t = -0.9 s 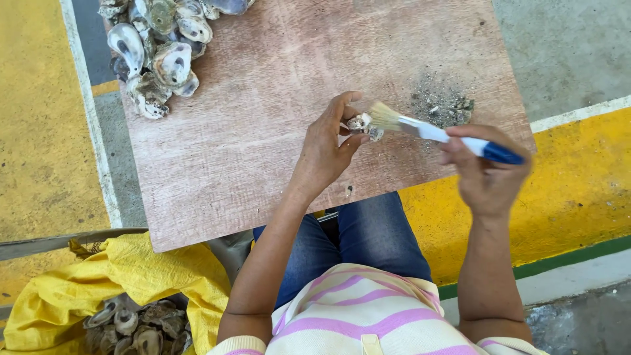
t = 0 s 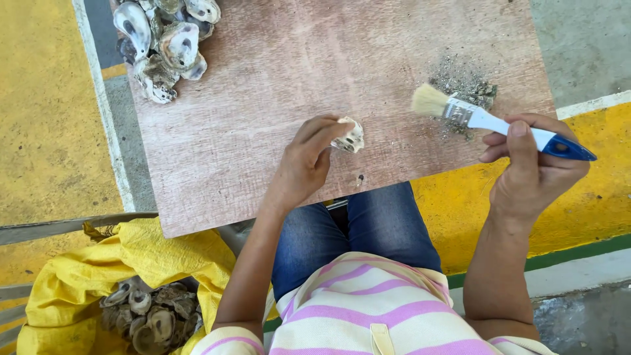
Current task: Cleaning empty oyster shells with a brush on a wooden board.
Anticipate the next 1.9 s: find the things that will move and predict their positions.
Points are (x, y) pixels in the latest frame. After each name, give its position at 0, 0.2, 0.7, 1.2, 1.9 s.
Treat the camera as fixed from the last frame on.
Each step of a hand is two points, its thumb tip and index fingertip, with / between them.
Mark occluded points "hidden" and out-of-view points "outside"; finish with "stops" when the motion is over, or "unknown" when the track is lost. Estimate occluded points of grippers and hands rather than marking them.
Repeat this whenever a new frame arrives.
paintbrush with blue and white handle: (498, 123) (454, 134) (407, 142) (454, 138) (432, 147)
left hand: (333, 151)/(349, 120) (339, 165)/(344, 113) (357, 163)/(343, 100) (354, 163)/(343, 103) (356, 163)/(337, 101)
right hand: (515, 120)/(508, 123) (472, 131)/(466, 130) (433, 140)/(431, 135) (448, 137)/(445, 132) (435, 144)/(434, 137)

